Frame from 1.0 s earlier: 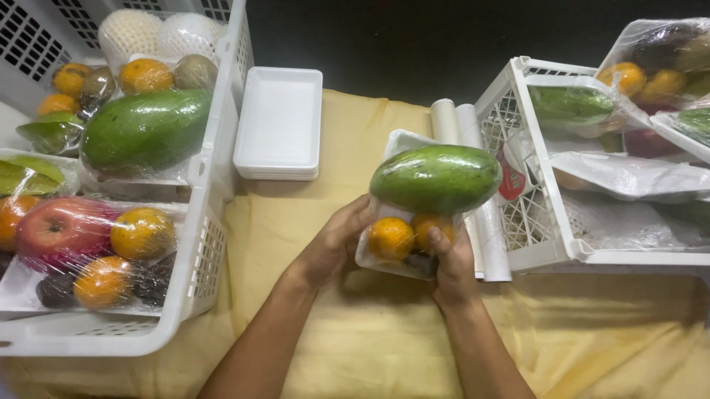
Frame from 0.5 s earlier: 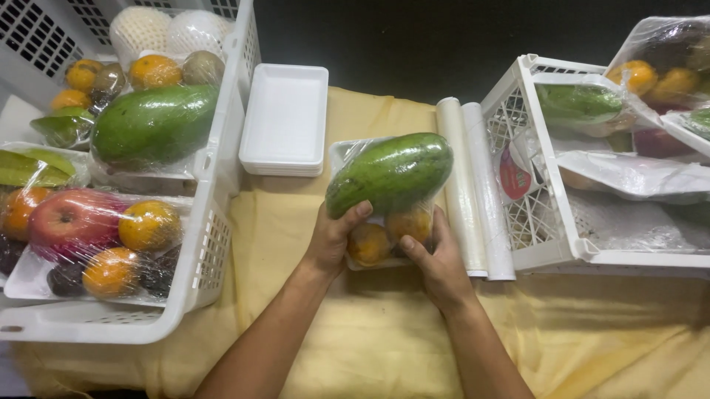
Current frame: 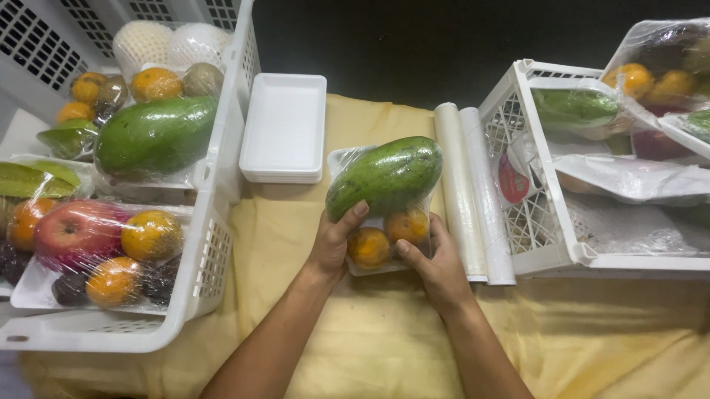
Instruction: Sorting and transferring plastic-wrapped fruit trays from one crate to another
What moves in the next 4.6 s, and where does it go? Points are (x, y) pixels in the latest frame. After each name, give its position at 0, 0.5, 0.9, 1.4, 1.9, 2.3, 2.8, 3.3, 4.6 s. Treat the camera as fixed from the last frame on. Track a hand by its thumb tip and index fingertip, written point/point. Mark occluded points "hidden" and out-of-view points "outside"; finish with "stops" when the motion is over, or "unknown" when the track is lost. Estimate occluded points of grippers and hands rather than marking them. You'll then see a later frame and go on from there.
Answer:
plastic-wrapped tray with green mango and oranges: (384, 205) (382, 204) (381, 204) (381, 203) (382, 204) (389, 201) (330, 222) outside outside
left hand: (375, 198)/(373, 177) (375, 198)/(370, 175) (372, 198)/(369, 176) (371, 197)/(370, 174) (351, 188)/(372, 172) (346, 189)/(385, 173) (227, 311)/(267, 189) outside outside
right hand: (395, 242)/(401, 209) (395, 240)/(401, 208) (392, 238)/(398, 209) (393, 238)/(399, 208) (399, 236)/(402, 207) (410, 237)/(414, 207) (411, 305)/(410, 224) outside/(18, 40) outside/(3, 13)

